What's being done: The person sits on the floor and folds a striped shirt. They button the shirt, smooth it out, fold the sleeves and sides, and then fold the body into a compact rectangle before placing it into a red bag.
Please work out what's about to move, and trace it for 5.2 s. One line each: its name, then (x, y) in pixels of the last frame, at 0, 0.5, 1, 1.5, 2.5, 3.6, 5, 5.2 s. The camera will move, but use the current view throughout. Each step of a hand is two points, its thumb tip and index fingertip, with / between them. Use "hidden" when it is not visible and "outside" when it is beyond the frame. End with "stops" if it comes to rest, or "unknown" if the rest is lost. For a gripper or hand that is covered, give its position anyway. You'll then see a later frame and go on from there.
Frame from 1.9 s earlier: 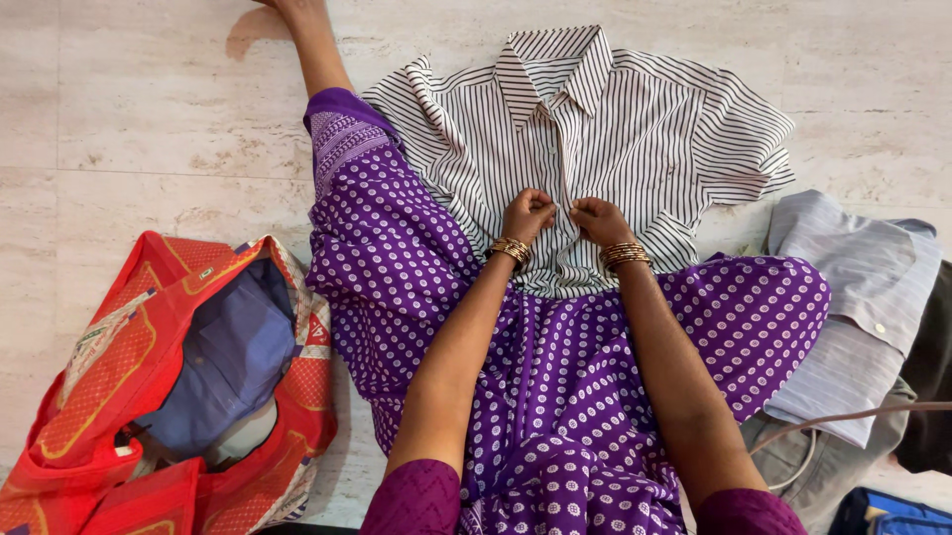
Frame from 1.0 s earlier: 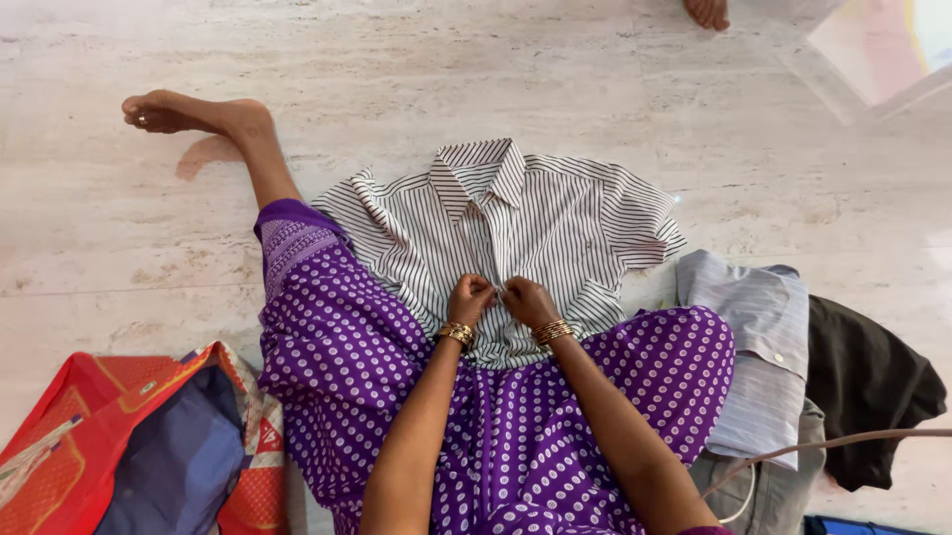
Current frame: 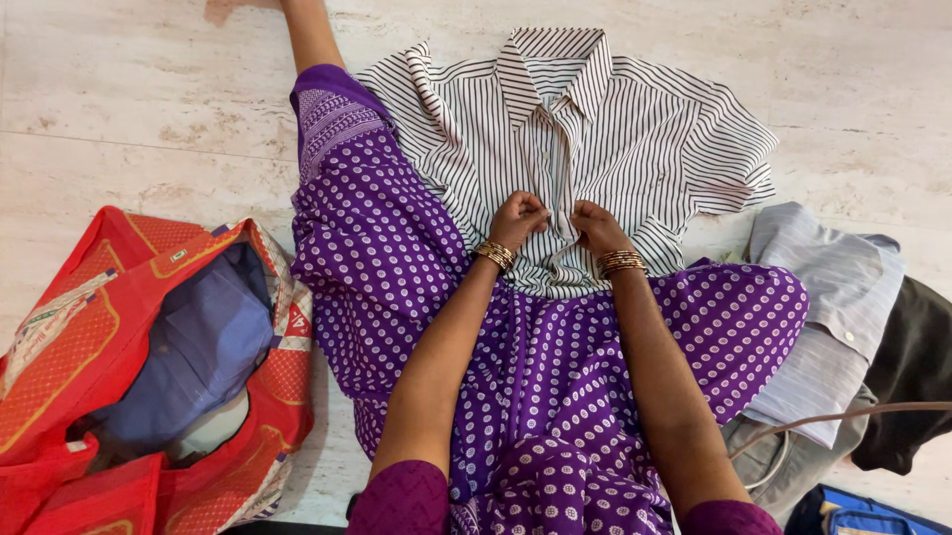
left hand: (545, 211)/(538, 206) (549, 211)/(542, 207) (546, 211)/(539, 206) (549, 211)/(541, 206) (548, 215)/(538, 208) (547, 213)/(532, 208) (552, 187)/(546, 186) (554, 187)/(548, 191)
right hand: (571, 216)/(571, 218) (564, 216)/(563, 220) (560, 213)/(568, 223) (564, 217)/(574, 224) (564, 216)/(565, 214) (558, 223)/(561, 218) (568, 190)/(575, 186) (568, 190)/(573, 191)

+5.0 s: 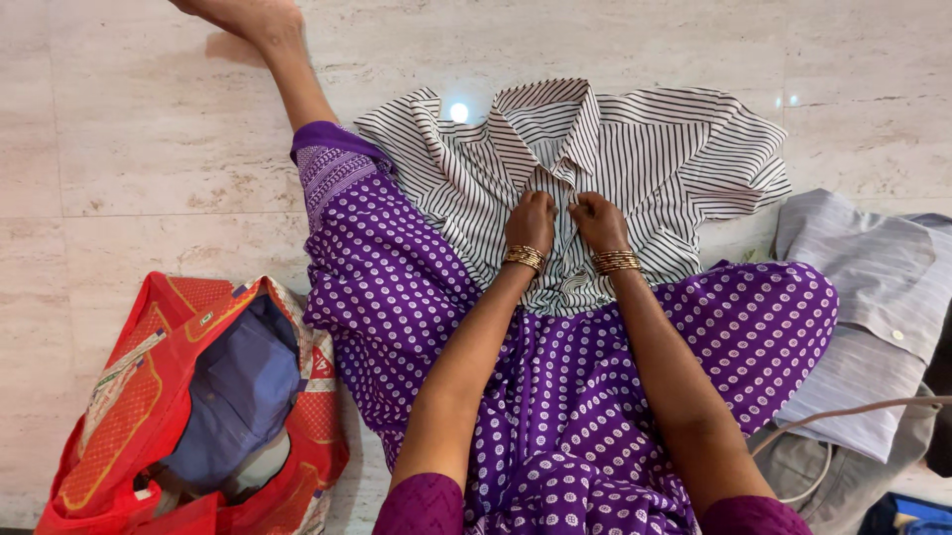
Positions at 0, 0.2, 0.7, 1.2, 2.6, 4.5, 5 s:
white striped short-sleeved shirt: (570, 187) (571, 188) (570, 187) (569, 187) (566, 192) hidden (580, 133)

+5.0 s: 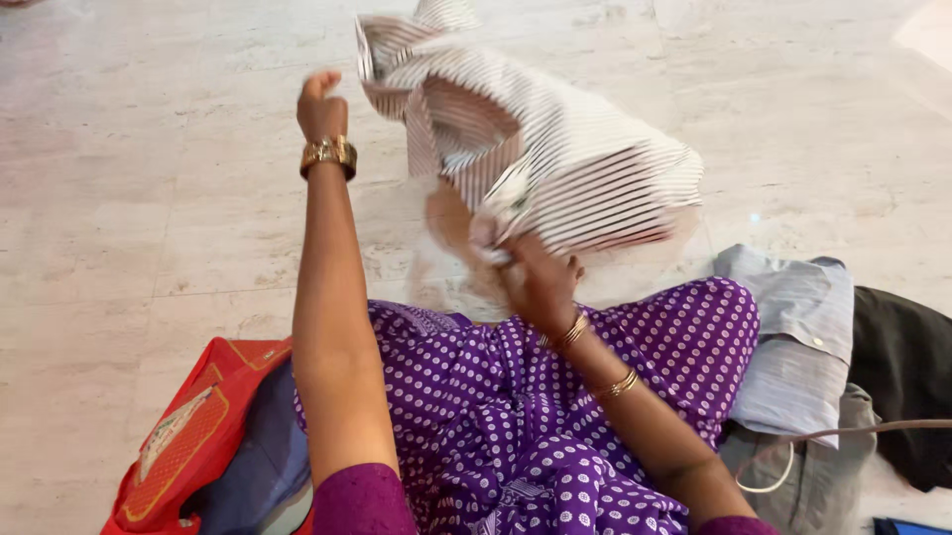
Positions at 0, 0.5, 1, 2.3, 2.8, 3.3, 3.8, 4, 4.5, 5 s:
white striped short-sleeved shirt: (535, 141) (520, 158) (513, 153) (522, 136) (521, 153) (518, 152) (495, 140) (508, 150) (516, 153) (528, 154)
left hand: (332, 100)/(335, 77) (479, 280)/(466, 259) (486, 292)/(483, 283) (494, 228)/(495, 218) (398, 230)/(381, 232) (399, 257)/(415, 241) (394, 216)/(411, 208) (395, 237)/(409, 240) (414, 270)/(411, 267) (408, 266)/(402, 266)
right hand: (510, 271)/(507, 255) (526, 292)/(525, 276) (621, 206)/(632, 203) (519, 252)/(520, 241) (550, 266)/(514, 272) (545, 255)/(517, 258) (555, 196)/(552, 182) (556, 250)/(530, 250) (514, 147)/(516, 134) (597, 239)/(593, 234)

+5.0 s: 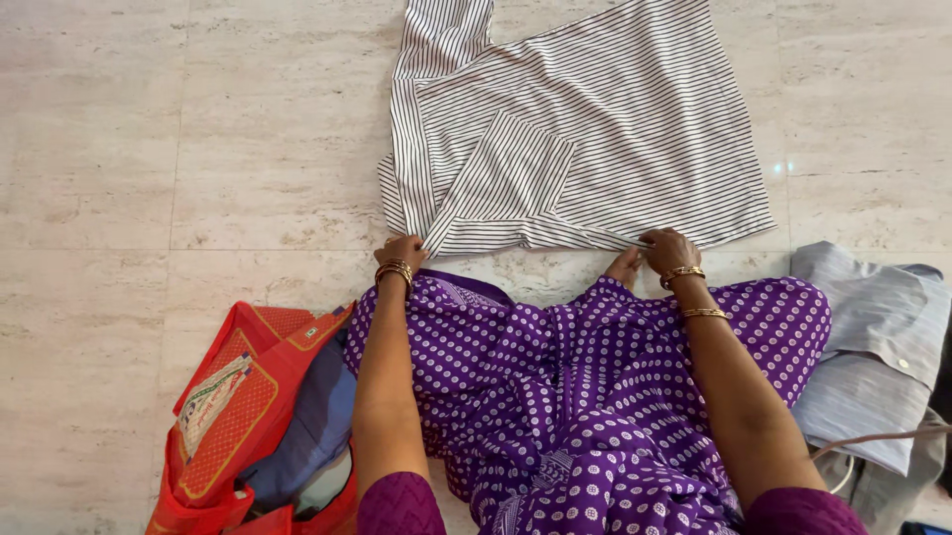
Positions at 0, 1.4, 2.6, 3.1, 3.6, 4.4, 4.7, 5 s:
white striped short-sleeved shirt: (580, 137) (585, 173) (604, 156) (599, 149) (630, 173) (618, 173) (619, 186) (619, 189)
left hand: (427, 252)/(420, 251) (503, 276)/(494, 241) (556, 238)/(549, 208) (558, 238)/(552, 208) (550, 233)/(543, 219) (522, 200)/(504, 187) (540, 192)/(517, 167) (531, 188)/(508, 161)
right hand: (646, 246)/(641, 238) (745, 236)/(755, 240) (571, 78)/(572, 78) (526, 21)/(528, 19) (628, 190)/(628, 188) (604, 189)/(608, 183) (581, 196)/(593, 168) (714, 162)/(744, 150)

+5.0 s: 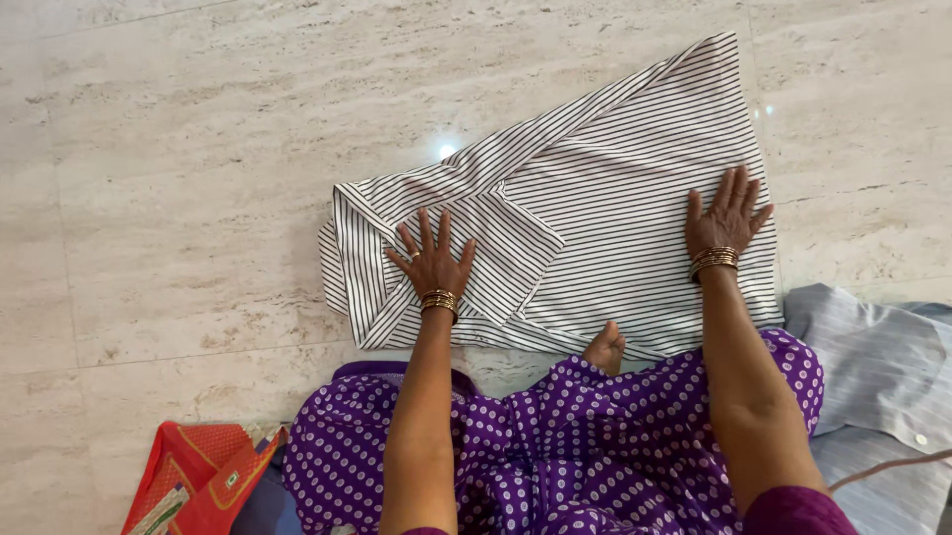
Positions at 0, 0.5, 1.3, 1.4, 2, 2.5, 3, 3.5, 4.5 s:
white striped short-sleeved shirt: (573, 230) (573, 220) (581, 216) (581, 213) (573, 217) (555, 223) (550, 218) (566, 214) (572, 228)
left hand: (472, 241)/(443, 211) (471, 237)/(443, 207) (475, 232)/(447, 201) (472, 230)/(445, 199) (516, 246)/(493, 211) (502, 242)/(478, 210) (495, 231)/(469, 200) (480, 227)/(456, 197) (507, 282)/(482, 246)
right hand: (682, 188)/(720, 165) (573, 163)/(600, 122) (599, 189)/(630, 152) (551, 238)/(572, 196) (555, 237)/(578, 195) (643, 222)/(677, 189) (604, 255)/(631, 215) (615, 249)/(644, 211) (677, 245)/(718, 218)

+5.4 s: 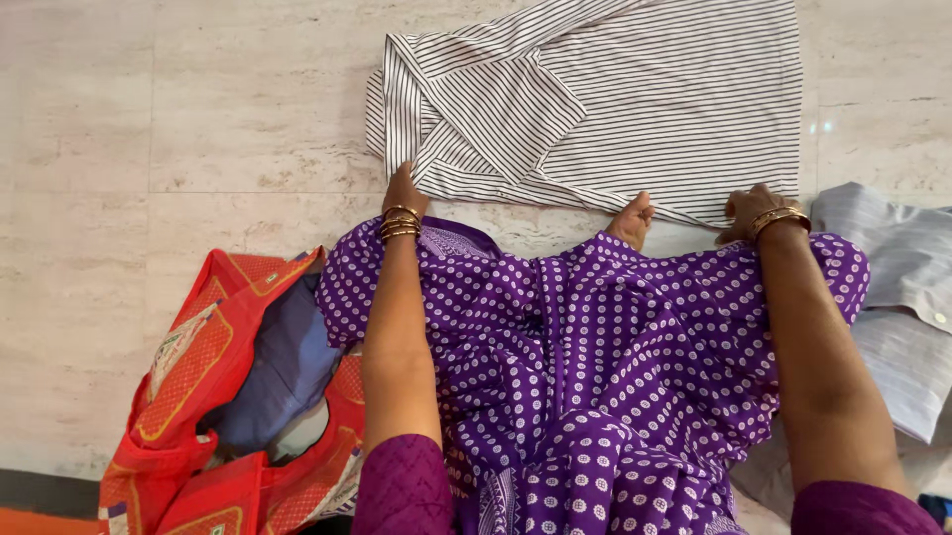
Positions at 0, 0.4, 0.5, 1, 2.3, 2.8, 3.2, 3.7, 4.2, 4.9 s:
white striped short-sleeved shirt: (602, 107) (597, 108) (594, 103) (591, 102) (601, 94) (601, 95) (593, 100) (608, 83) (593, 98) (618, 96)
left hand: (422, 193)/(407, 167) (423, 187)/(409, 179) (421, 185)/(408, 178) (400, 185)/(396, 150) (396, 158)/(391, 161) (404, 152)/(391, 169) (401, 154)/(378, 153) (561, 160)/(529, 127) (548, 162)/(510, 132) (524, 156)/(486, 126)
right hand: (713, 244)/(727, 214) (731, 223)/(735, 211) (735, 217)/(743, 202) (764, 184)/(761, 174) (794, 112)/(816, 97) (795, 123)/(826, 99) unknown

